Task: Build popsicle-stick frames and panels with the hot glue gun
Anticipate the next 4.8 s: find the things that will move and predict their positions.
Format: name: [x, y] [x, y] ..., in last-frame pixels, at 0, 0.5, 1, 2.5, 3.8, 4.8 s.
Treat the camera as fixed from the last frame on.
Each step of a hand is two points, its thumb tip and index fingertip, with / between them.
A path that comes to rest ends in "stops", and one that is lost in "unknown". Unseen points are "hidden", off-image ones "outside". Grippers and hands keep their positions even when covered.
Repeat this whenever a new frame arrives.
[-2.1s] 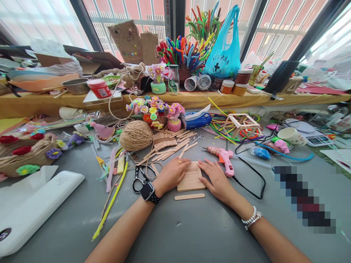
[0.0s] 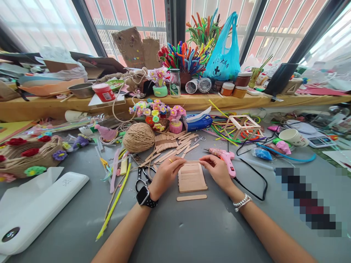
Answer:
left hand: [182, 165]/[187, 164] [179, 163]/[183, 162] [178, 164]/[183, 163] [178, 165]/[181, 165] [170, 158]/[172, 154] [171, 157]/[174, 158]
right hand: [201, 161]/[199, 161] [199, 163]/[198, 161] [199, 163]/[198, 162] [202, 163]/[198, 162] [192, 163]/[186, 157] [192, 160]/[185, 159]

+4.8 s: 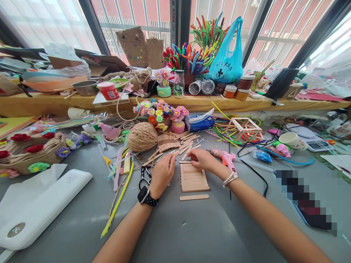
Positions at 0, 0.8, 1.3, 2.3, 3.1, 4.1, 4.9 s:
left hand: [175, 157]/[177, 158] [175, 158]/[177, 159] [182, 164]/[180, 161] [183, 166]/[185, 165] [184, 166]/[187, 165] [175, 160]/[176, 155] [180, 164]/[181, 158]
right hand: [194, 161]/[188, 159] [190, 158]/[190, 160] [193, 164]/[193, 168] [200, 165]/[199, 164] [202, 164]/[200, 164] [211, 161]/[207, 158] [209, 163]/[204, 162]

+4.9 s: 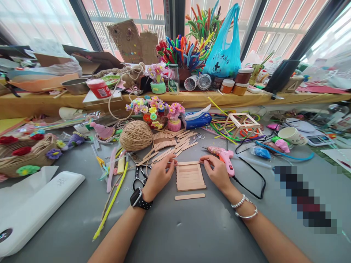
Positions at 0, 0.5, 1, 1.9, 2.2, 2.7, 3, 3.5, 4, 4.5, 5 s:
thin wooden popsicle stick: hidden hidden hidden [163, 153] [163, 152] [164, 152] [180, 158] [185, 164] [186, 163] stops
left hand: [175, 163]/[177, 157] [174, 163]/[177, 158] [174, 163]/[178, 158] [163, 159]/[164, 160] [161, 158]/[162, 160] [158, 154]/[159, 153] [171, 160]/[173, 160] [189, 172]/[191, 168] [171, 161]/[172, 162] [175, 160]/[176, 160] [175, 159]/[176, 160]
right hand: [206, 161]/[200, 160] [205, 162]/[200, 160] [205, 161]/[200, 160] [206, 161]/[200, 160] [205, 161]/[200, 160] [206, 161]/[201, 159] [193, 165]/[190, 156] [188, 170]/[185, 170] [193, 167]/[189, 163] [195, 165]/[191, 162] [204, 160]/[199, 157]

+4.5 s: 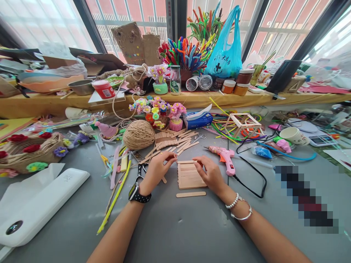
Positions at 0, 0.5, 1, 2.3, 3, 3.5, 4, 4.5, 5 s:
right hand: [196, 163]/[192, 161] [205, 158]/[200, 156] [207, 160]/[200, 157] stops

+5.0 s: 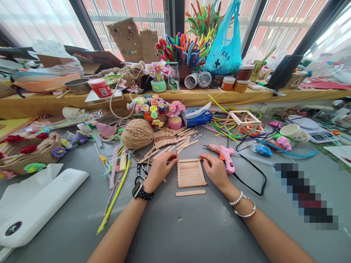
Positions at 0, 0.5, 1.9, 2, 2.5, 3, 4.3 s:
left hand: [178, 159]/[178, 159] [178, 159]/[178, 159] [177, 160]/[178, 159] [176, 160]/[176, 159] [160, 157]/[160, 154] [159, 156]/[159, 154] [156, 149]/[157, 150]
right hand: [206, 160]/[198, 156] [206, 160]/[198, 156] [176, 151]/[173, 149] stops

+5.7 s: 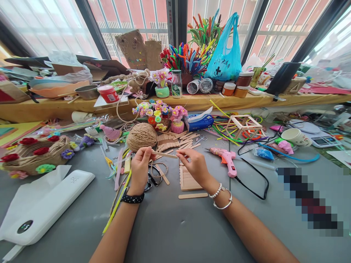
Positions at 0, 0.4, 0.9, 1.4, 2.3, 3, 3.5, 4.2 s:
flat wooden popsicle stick: [165, 155] [168, 172] [174, 172] [175, 176] [175, 177] [177, 177] [175, 175] [178, 178]
left hand: [151, 149]/[153, 153] [167, 156]/[166, 157] [175, 164]/[174, 165] [177, 170]/[176, 173] [178, 174]/[180, 177] [180, 179]/[181, 175] [180, 178]/[182, 181] [184, 180]/[186, 182]

